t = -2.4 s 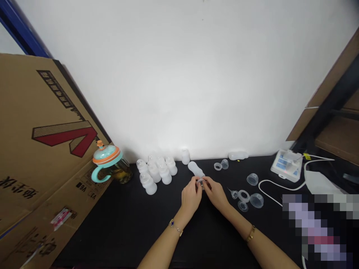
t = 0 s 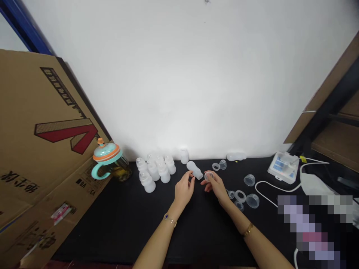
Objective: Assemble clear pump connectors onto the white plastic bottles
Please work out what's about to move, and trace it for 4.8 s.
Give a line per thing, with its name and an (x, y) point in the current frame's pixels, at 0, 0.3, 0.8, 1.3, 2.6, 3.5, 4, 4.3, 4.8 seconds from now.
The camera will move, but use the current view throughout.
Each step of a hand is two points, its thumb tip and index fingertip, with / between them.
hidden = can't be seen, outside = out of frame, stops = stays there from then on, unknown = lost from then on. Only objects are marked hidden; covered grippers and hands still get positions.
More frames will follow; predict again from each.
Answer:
white plastic bottle: (194, 170) (194, 170) (194, 170) (196, 174) (193, 178) (194, 180) (196, 181) (196, 181) (199, 183)
left hand: (192, 178)/(193, 173) (192, 178)/(192, 174) (184, 178)/(193, 168) (186, 179)/(195, 167) (197, 178)/(194, 172) (199, 179)/(196, 174) (200, 181)/(197, 175) (201, 182)/(197, 174) (204, 186)/(199, 176)
right hand: (207, 173)/(204, 173) (207, 175)/(204, 174) (210, 172)/(208, 170) (212, 175)/(210, 170) (215, 168)/(210, 168) (205, 174)/(209, 171) (204, 174)/(208, 171) (208, 171)/(209, 170) (210, 170)/(207, 170)

